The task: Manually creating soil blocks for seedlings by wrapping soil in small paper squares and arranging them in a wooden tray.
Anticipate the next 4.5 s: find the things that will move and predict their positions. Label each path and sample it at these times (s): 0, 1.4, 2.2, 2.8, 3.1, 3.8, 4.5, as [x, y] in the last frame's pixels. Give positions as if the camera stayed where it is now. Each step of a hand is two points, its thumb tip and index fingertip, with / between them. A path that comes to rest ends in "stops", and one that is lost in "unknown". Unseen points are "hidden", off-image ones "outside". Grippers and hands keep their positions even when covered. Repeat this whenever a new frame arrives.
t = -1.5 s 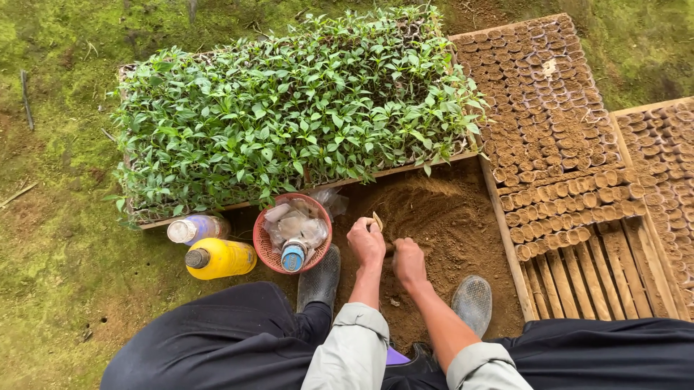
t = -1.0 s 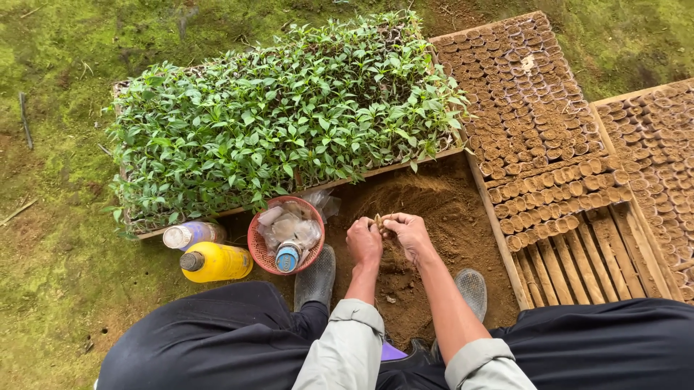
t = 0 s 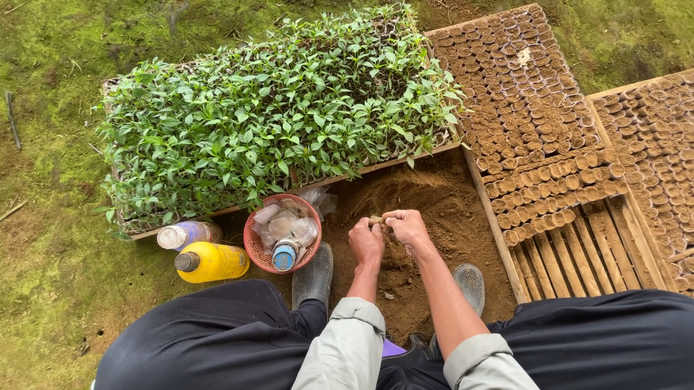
left hand: [379, 226]/[379, 226] [364, 225]/[374, 228] [375, 219]/[374, 212] [379, 223]/[372, 210] [381, 222]/[378, 212] [363, 219]/[368, 215] [363, 217]/[366, 209]
right hand: [388, 221]/[384, 215] [386, 224]/[389, 212] [383, 217]/[391, 214] [383, 223]/[392, 210] [384, 217]/[393, 211] [382, 253]/[400, 242] [385, 222]/[389, 219]

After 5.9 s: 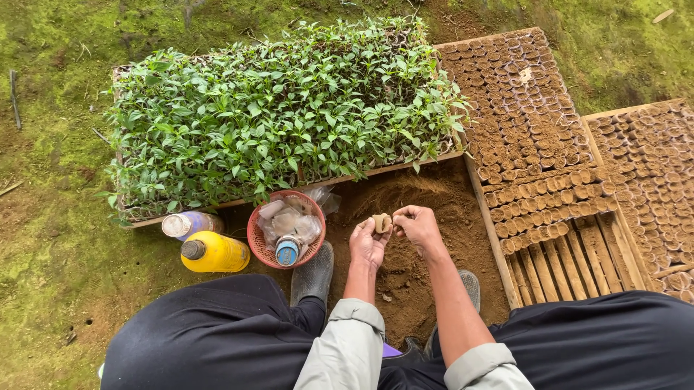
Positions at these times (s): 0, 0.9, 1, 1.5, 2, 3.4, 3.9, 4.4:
small soil-filled wrapper tube: [382, 223] [383, 221] [383, 221] [385, 221] [385, 221] [368, 207] [376, 206] [383, 214]
left hand: [370, 217]/[369, 219] [371, 219]/[375, 213] [371, 219]/[375, 213] [373, 219]/[376, 213] [373, 219]/[377, 212] [359, 208]/[361, 199] [369, 208]/[369, 196] [370, 212]/[373, 203]
right hand: [395, 219]/[394, 216] [396, 217]/[391, 211] [396, 218]/[391, 212] [398, 220]/[390, 211] [396, 222]/[386, 214] [377, 211]/[373, 187] [385, 250]/[379, 242] [403, 210]/[402, 208]

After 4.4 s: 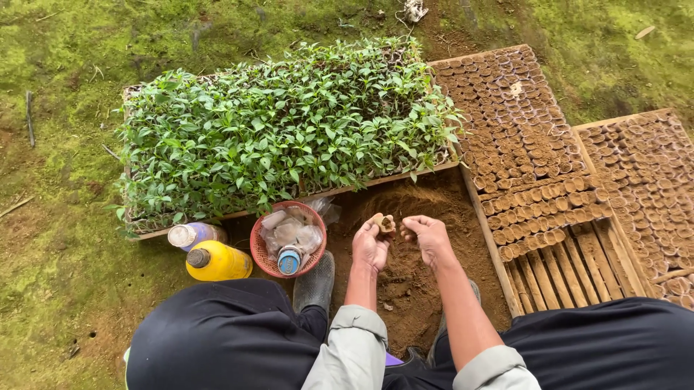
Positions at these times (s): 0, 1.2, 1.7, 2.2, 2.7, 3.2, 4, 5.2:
small soil-filled wrapper tube: [386, 225] [392, 227] [389, 225] [387, 227] [369, 226] [370, 222] [384, 222] [390, 223]
left hand: [373, 223]/[377, 214] [378, 221]/[382, 215] [373, 222]/[382, 217] [374, 220]/[383, 215] [354, 223]/[364, 219] [355, 220]/[369, 216] [368, 216]/[376, 211] [378, 216]/[384, 210]
right hand: [406, 221]/[405, 219] [407, 225]/[395, 216] [400, 219]/[410, 209] [385, 224]/[398, 214] [383, 258]/[391, 237] [388, 253]/[384, 251] [389, 218]/[383, 211] [385, 217]/[398, 213]

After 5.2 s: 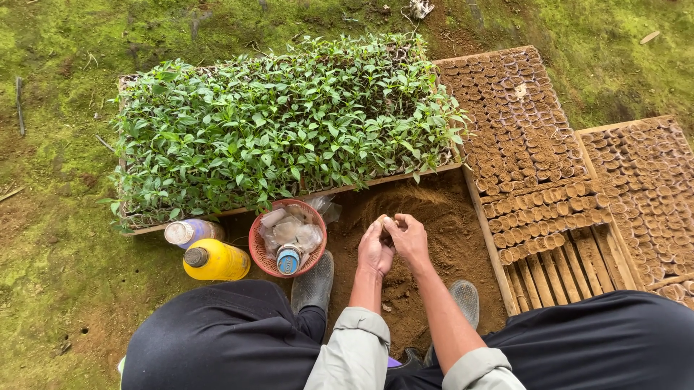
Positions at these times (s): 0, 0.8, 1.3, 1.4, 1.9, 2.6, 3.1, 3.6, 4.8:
small soil-filled wrapper tube: [387, 227] [386, 230] [391, 229] [392, 229] [372, 229] [374, 226] [383, 226] [392, 227] [526, 251]
left hand: [375, 220]/[382, 214] [371, 222]/[379, 217] [379, 221]/[387, 215] [380, 220]/[388, 214] [357, 223]/[364, 217] [360, 221]/[368, 216] [367, 219]/[374, 213] [378, 221]/[387, 215] [533, 240]/[530, 242]
right hand: [383, 221]/[395, 218] [388, 231]/[396, 229] [401, 227]/[404, 230] [398, 226]/[401, 229] [381, 256]/[389, 238] [396, 243]/[395, 238] [393, 224]/[394, 218] [391, 226]/[402, 223] [539, 249]/[538, 247]

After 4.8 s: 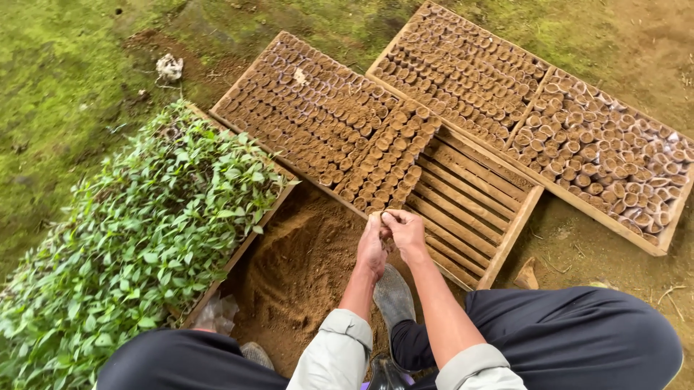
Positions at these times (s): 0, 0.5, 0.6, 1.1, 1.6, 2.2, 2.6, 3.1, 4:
small soil-filled wrapper tube: [384, 220] [427, 182] [429, 177] [421, 168] [418, 170] stops
left hand: [374, 214]/[380, 211] [402, 239]/[382, 238] [405, 241]/[381, 240] [404, 245]/[387, 241] [403, 244]/[384, 239] [384, 247]/[371, 250] [314, 257]/[327, 267] [253, 302]/[272, 304] [243, 330]/[248, 326]
right hand: [388, 212]/[389, 209] [431, 175]/[433, 172] [433, 170]/[435, 168] [419, 164]/[421, 161] [416, 168]/[417, 164] [423, 161]/[425, 158] [318, 232]/[314, 228] [262, 287]/[281, 288] [218, 310]/[225, 308]

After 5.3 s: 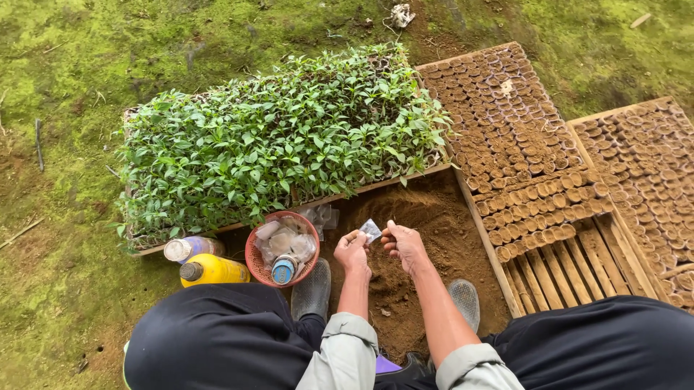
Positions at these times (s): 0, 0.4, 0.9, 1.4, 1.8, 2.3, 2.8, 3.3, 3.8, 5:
small translucent empty wrapper: [370, 231] [375, 232] [396, 227] [397, 226] [397, 225] [396, 230] [394, 228] [377, 228] [368, 214] [372, 219]
left hand: [362, 234]/[357, 232] [368, 233]/[359, 233] [367, 232]/[369, 239] [399, 228]/[396, 229] [391, 229]/[392, 228] [393, 230]/[396, 233] [393, 233]/[393, 232] [373, 233]/[374, 233] [363, 222]/[364, 220] [368, 223]/[368, 223]
right hand: [390, 220]/[385, 232] [380, 236]/[380, 235] [390, 230]/[394, 234] [400, 232]/[400, 238] [402, 232]/[405, 230] [400, 230]/[398, 231] [396, 231]/[396, 229] [412, 226]/[417, 225] [372, 267]/[370, 238] [395, 230]/[394, 224]

